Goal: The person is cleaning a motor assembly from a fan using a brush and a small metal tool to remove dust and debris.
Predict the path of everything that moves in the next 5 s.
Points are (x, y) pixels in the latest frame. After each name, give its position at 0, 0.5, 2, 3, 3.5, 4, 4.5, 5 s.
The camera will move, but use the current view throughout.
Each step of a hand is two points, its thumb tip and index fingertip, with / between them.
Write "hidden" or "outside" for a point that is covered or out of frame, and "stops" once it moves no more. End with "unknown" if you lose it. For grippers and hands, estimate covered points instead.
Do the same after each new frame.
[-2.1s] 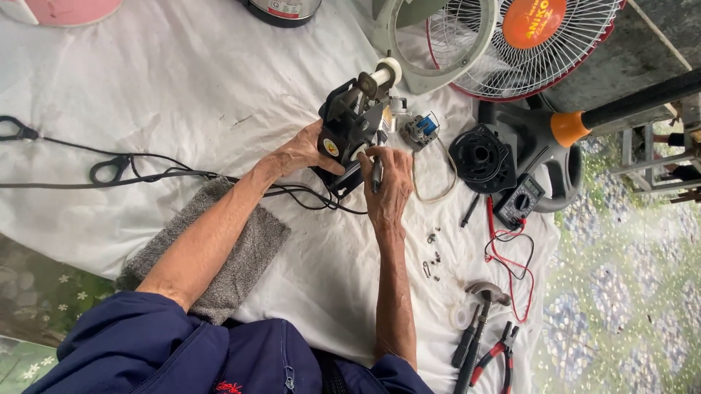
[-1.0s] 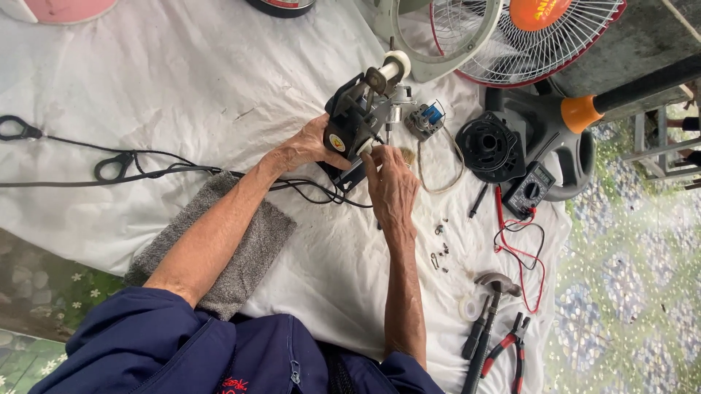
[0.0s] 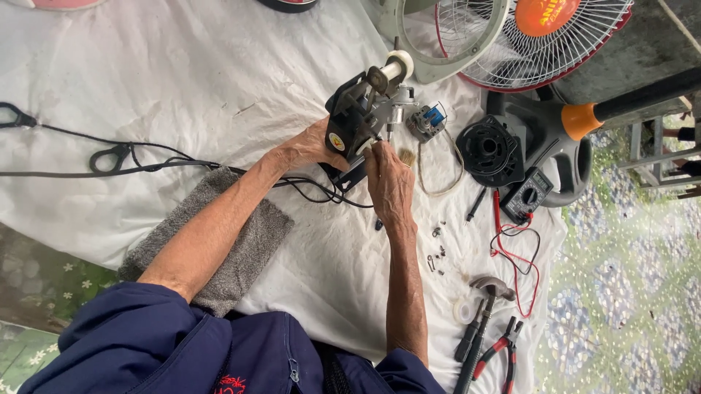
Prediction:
paintbrush with grey and black handle: (402, 169) (402, 169) (402, 169) (402, 169) (402, 169) (402, 169) (374, 188) (380, 168)
left hand: (354, 165)/(352, 116) (353, 176)/(357, 132) (355, 171)/(352, 122) (351, 169)/(352, 136) (354, 169)/(356, 130) (349, 162)/(347, 133) stops
right hand: (365, 151)/(371, 158) (363, 146)/(370, 159) (373, 146)/(362, 164) (388, 204)/(394, 196) (402, 168)/(402, 169) (412, 174)/(415, 180) (404, 200)/(412, 180) (448, 186)/(452, 180)

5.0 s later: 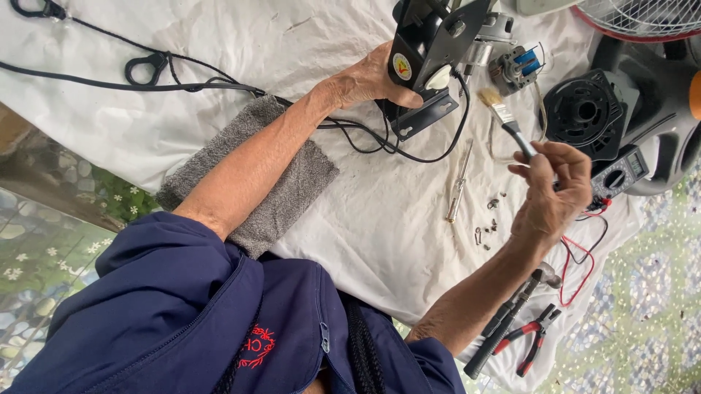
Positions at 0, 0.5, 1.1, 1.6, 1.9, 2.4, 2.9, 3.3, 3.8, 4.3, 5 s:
black fan motor assembly with mounting bracket: (426, 46) (426, 45) (419, 40) (419, 42) (422, 44) (421, 45) (422, 45) (423, 48) (422, 44) (411, 29) (410, 21)
paintbrush with grey and black handle: (516, 135) (508, 111) (498, 101) (484, 95) (472, 102) (463, 112) (467, 110) (476, 117) (480, 108) (466, 90) (433, 95)
left hand: (420, 104)/(423, 66) (420, 100)/(423, 61) (418, 90)/(415, 64) (418, 91)/(418, 60) (419, 97)/(420, 64) (417, 99)/(418, 67) (418, 99)/(425, 63) (418, 103)/(423, 64) (418, 97)/(423, 58) (411, 65)/(423, 35) (409, 52)/(420, 34)
right hand: (540, 155)/(548, 149) (537, 122)/(542, 116) (535, 120)/(548, 120) (514, 109)/(514, 97) (495, 111)/(495, 114) (509, 122)/(503, 121) (508, 119)/(507, 117) (523, 123)/(515, 121) (521, 114)/(518, 112) (503, 103)/(494, 97) (462, 106)/(456, 103)

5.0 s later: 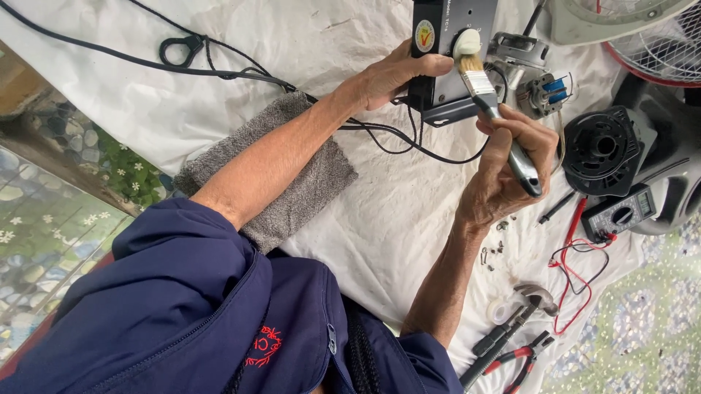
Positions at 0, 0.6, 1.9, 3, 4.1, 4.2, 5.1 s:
black fan motor assembly with mounting bracket: (453, 35) (457, 42) (454, 40) (460, 50) (459, 61) stops
paintbrush with grey and black handle: (495, 117) (540, 119) (567, 134) (568, 138) (567, 127) (565, 129) (517, 178)
left hand: (450, 67)/(459, 49) (449, 78)/(460, 47) (445, 76)/(455, 46) (447, 97)/(465, 67) (445, 110)/(458, 72) (445, 109)/(459, 75) (448, 112)/(463, 76)
right hand: (504, 129)/(497, 125) (539, 135)/(531, 124) (553, 138)/(545, 125) (552, 153)/(544, 129) (534, 145)/(525, 134) (534, 144)/(521, 133) (509, 189)/(508, 180)

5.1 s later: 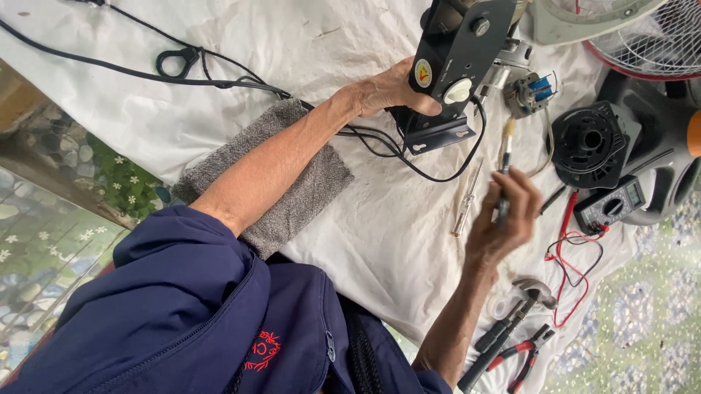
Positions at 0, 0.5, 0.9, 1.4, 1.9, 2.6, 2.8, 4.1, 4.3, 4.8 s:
black fan motor assembly with mounting bracket: (450, 63) (452, 68) (449, 72) (452, 74) (452, 78) (458, 83) (465, 81) (476, 88) stops
paintbrush with grey and black handle: (504, 170) (452, 177) stops
left hand: (437, 112)/(449, 77) (439, 118)/(452, 78) (438, 124)/(454, 81) (441, 143)/(452, 93) (451, 144)/(463, 81) (454, 134)/(457, 42) (455, 123)/(458, 35) (454, 89)/(471, 62) stops
right hand: (499, 184)/(498, 175) (507, 128)/(509, 122) (481, 61)/(498, 60) (480, 69)/(497, 75) (484, 79)/(497, 82) (502, 91)/(508, 94) (502, 99)/(508, 101) (511, 104)/(507, 106) (512, 105)/(506, 111) (513, 106)/(513, 109)

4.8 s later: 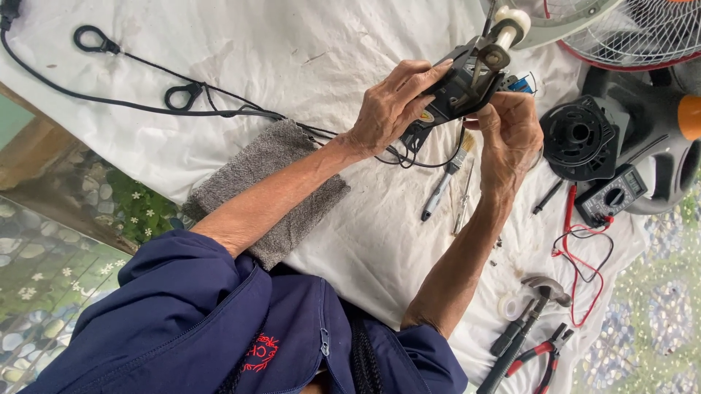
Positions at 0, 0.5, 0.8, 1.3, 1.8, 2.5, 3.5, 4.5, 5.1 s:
black fan motor assembly with mounting bracket: (451, 89) (455, 90) (452, 91) (445, 89) (447, 87) (445, 96) (449, 93) (444, 81) (437, 80)
paintbrush with grey and black handle: (447, 178) (447, 178) (447, 178) (447, 178) (447, 178) (447, 178) (447, 178) (450, 176) (500, 159)
left hand: (432, 93)/(444, 65) (433, 95)/(444, 68) (421, 89)/(429, 59) (410, 65)/(421, 60) (433, 86)/(438, 65) (405, 48)/(412, 50) (388, 46)/(415, 35) (432, 98)/(426, 57) (421, 84)/(429, 53)
right hand: (486, 101)/(488, 104) (487, 101)/(482, 109) (500, 99)/(496, 93) (477, 102)/(502, 72) (480, 102)/(503, 71) (504, 104)/(507, 83) (525, 66)/(515, 61) (445, 186)/(461, 166) (515, 170)/(538, 162)

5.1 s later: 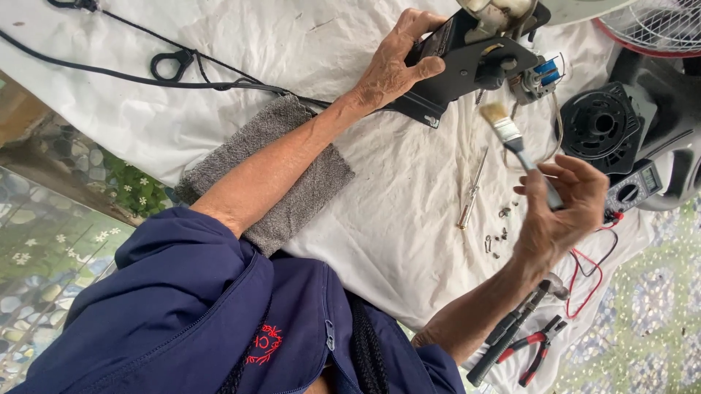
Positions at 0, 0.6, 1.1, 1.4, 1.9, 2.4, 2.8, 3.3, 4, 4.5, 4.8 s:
paintbrush with grey and black handle: (521, 155) (464, 127) (432, 132) (426, 126) (434, 126) (440, 127) (430, 133) (432, 150) (417, 147) (424, 148) (412, 144)
left hand: (441, 64)/(452, 26) (429, 35)/(448, 24) (425, 24)/(451, 27) (401, 7)/(434, 16) (424, 23)/(436, 31) (428, 25)/(436, 39) (433, 29)/(428, 49) (436, 33)/(434, 47) stops
right hand: (535, 167)/(563, 160) (479, 156)/(479, 141) (447, 151)/(455, 131) (448, 148)/(464, 123) (460, 140)/(494, 116) (463, 140)/(513, 123) (437, 141)/(432, 133) (446, 161)/(436, 159) (414, 164)/(407, 157) (421, 168)/(411, 164) (407, 167)/(397, 159)

